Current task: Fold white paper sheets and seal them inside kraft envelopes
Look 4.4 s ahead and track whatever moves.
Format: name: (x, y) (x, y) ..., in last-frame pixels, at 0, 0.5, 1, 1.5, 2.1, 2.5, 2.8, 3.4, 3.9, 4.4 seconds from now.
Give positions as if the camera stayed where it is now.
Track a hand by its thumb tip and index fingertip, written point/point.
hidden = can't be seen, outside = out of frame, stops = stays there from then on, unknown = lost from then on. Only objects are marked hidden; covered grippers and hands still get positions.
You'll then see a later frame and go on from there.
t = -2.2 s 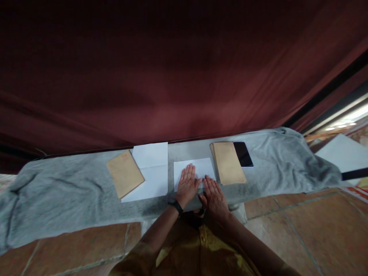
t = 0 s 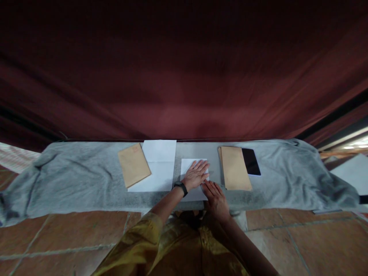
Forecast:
left hand: (208, 175)/(210, 166) (203, 172)/(206, 164) (195, 206)/(197, 189) (192, 205)/(196, 194) (192, 204)/(195, 194) (183, 200)/(190, 187) (181, 188)/(185, 184) (182, 181)/(182, 179) (182, 180)/(179, 167) (182, 180)/(180, 166)
right hand: (207, 200)/(202, 186) (207, 200)/(201, 187) (209, 199)/(202, 185) (208, 192)/(202, 183) (196, 175)/(194, 165) (206, 177)/(200, 169) (214, 189)/(205, 183) (208, 181)/(205, 183) (209, 180)/(209, 175) (208, 179)/(207, 173)

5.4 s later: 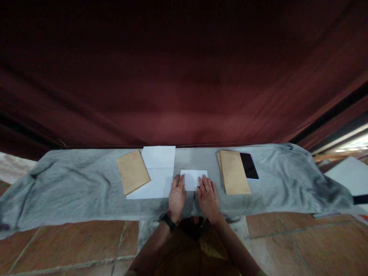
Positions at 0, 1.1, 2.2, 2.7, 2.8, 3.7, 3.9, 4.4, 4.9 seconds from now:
left hand: (182, 186)/(184, 175) (196, 187)/(192, 174) (202, 186)/(204, 176) (202, 184)/(203, 174) (201, 189)/(203, 179) (187, 176)/(185, 180) (186, 169)/(182, 175) (184, 173)/(181, 168) (189, 177)/(190, 170)
right hand: (199, 189)/(199, 179) (204, 186)/(204, 176) (206, 200)/(203, 188) (208, 200)/(204, 189) (209, 198)/(203, 188) (212, 177)/(209, 177) (211, 171)/(208, 171) (208, 172)/(207, 169) (199, 186)/(202, 175)

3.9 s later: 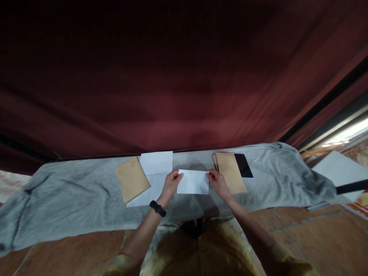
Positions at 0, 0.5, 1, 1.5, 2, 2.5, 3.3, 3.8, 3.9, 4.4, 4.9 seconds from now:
left hand: (184, 173)/(181, 179) (183, 177)/(179, 173) (187, 181)/(188, 175) (202, 189)/(200, 177) (198, 191)/(194, 177) (199, 190)/(194, 177) (209, 185)/(208, 174) (207, 199)/(208, 187) (206, 203)/(206, 189) (191, 192)/(185, 181) (204, 189)/(203, 178)
right hand: (208, 174)/(206, 173) (206, 175)/(205, 172) (198, 189)/(200, 178) (202, 192)/(202, 180) (201, 191)/(199, 179) (204, 197)/(202, 185) (207, 200)/(204, 190) (207, 202)/(204, 193) (207, 202)/(204, 192) (209, 201)/(203, 192) (210, 198)/(204, 190)

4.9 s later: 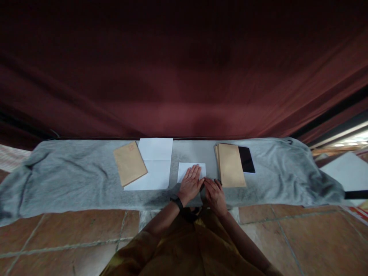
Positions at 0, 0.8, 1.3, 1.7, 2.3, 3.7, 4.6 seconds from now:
left hand: (202, 179)/(202, 169) (188, 173)/(186, 163) (189, 166)/(192, 166) (188, 166)/(186, 168) (183, 173)/(183, 168) (196, 183)/(193, 171) (193, 184)/(192, 172)
right hand: (208, 189)/(202, 180) (200, 178)/(203, 167) (201, 178)/(203, 167) (197, 190)/(191, 175) (207, 178)/(206, 170) (197, 182)/(196, 170) (199, 180)/(200, 169)

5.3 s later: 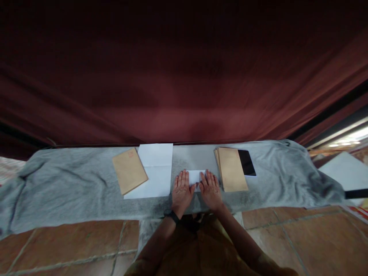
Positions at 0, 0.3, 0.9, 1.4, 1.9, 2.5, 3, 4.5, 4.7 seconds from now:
folded white paper sheet: (197, 181) (196, 181) (196, 181) (197, 182) (197, 181) (197, 182) (196, 181) (192, 165) (188, 178)
left hand: (194, 185)/(188, 173) (193, 185)/(188, 174) (199, 205)/(195, 188) (199, 184)/(194, 172) (205, 190)/(202, 176) (201, 191)/(202, 177) (193, 186)/(192, 174) (180, 184)/(176, 174) (165, 181)/(176, 176)
right hand: (201, 184)/(201, 174) (200, 185)/(202, 174) (195, 189)/(192, 179) (201, 190)/(198, 178) (204, 191)/(201, 179) (197, 185)/(195, 174) (199, 185)/(199, 174) (202, 165)/(198, 165) (201, 174)/(198, 175)

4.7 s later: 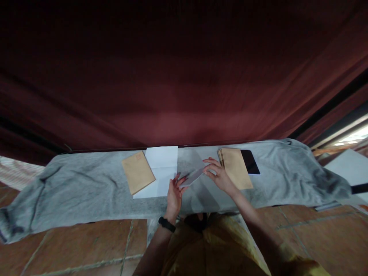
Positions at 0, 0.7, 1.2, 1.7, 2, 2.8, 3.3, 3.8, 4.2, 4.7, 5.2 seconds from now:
folded white paper sheet: (193, 176) (192, 180) (197, 177) (201, 178) (202, 180) (203, 182) stops
left hand: (172, 179)/(182, 176) (189, 184)/(185, 183) (190, 183)/(186, 182) (183, 184)/(193, 177) (191, 187)/(196, 183) (205, 192)/(209, 180) (215, 189)/(219, 181) (215, 192)/(216, 181) (214, 210)/(213, 194) (215, 212)/(214, 195) (208, 210)/(206, 192)
right hand: (206, 171)/(203, 173) (214, 172)/(209, 170) (212, 177)/(213, 178) (218, 180)/(214, 181) (217, 181)/(212, 179) (207, 188)/(206, 178) (217, 199)/(213, 188) (217, 200)/(213, 188) (212, 194)/(208, 183) (208, 186)/(204, 176) (210, 191)/(208, 179)

